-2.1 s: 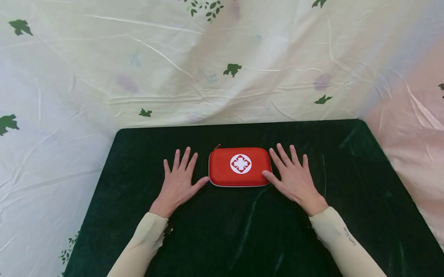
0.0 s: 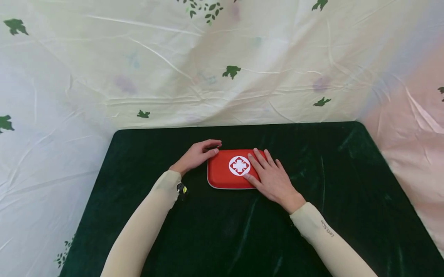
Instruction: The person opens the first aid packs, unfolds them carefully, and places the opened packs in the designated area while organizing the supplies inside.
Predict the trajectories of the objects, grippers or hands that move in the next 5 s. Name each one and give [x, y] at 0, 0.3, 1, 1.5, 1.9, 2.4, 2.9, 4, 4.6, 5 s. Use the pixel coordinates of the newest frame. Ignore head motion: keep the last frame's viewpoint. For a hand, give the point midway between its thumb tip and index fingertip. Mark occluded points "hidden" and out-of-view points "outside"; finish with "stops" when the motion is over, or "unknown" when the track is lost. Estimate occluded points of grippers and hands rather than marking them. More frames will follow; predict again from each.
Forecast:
left hand: [220, 147] [219, 149] [212, 151] [212, 153] [210, 152] [208, 154] [206, 156] [202, 163] [202, 167] [202, 170]

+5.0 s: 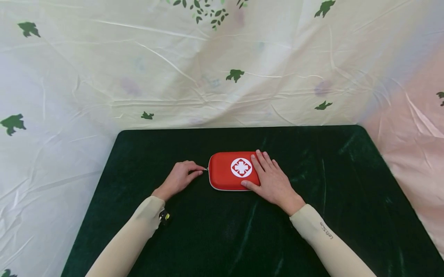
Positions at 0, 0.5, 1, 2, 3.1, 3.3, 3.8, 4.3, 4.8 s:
left hand: [205, 171] [205, 173] [205, 175] [206, 182] [206, 185] [206, 186] [207, 189] [212, 194] [216, 197]

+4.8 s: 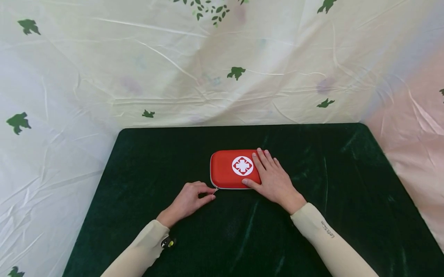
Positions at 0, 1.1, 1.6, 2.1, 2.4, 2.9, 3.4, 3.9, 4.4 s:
left hand: [217, 195] [227, 197] [224, 189] [220, 184] [218, 175] [218, 166] [220, 163] [220, 164] [223, 161]

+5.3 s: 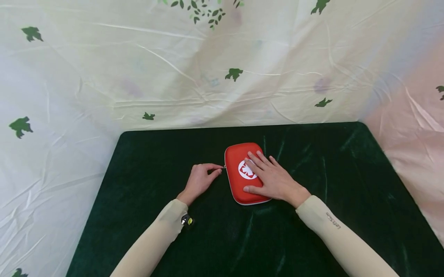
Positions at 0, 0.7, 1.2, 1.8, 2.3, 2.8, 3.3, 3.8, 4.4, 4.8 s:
left hand: [222, 169] [226, 167] [226, 170] [226, 174] [226, 178] [227, 181] [227, 184] [227, 187] [228, 191] [228, 193]

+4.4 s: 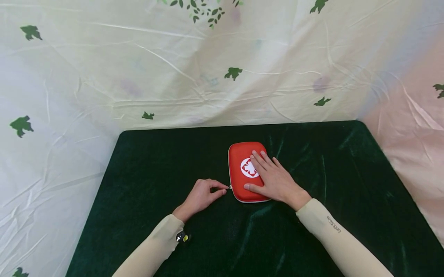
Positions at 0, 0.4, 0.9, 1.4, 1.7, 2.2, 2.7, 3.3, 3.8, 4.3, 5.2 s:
left hand: [227, 190] [228, 192] [228, 194] [229, 196] [231, 199] [231, 199] [221, 187] [214, 176] [217, 171] stops

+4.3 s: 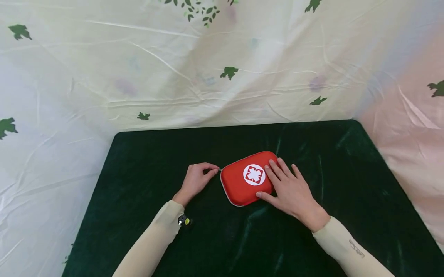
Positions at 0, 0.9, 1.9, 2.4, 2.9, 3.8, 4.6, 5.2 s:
left hand: [219, 169] [217, 172] [216, 180] [217, 186] [219, 189] [221, 188] [223, 196] [227, 201]

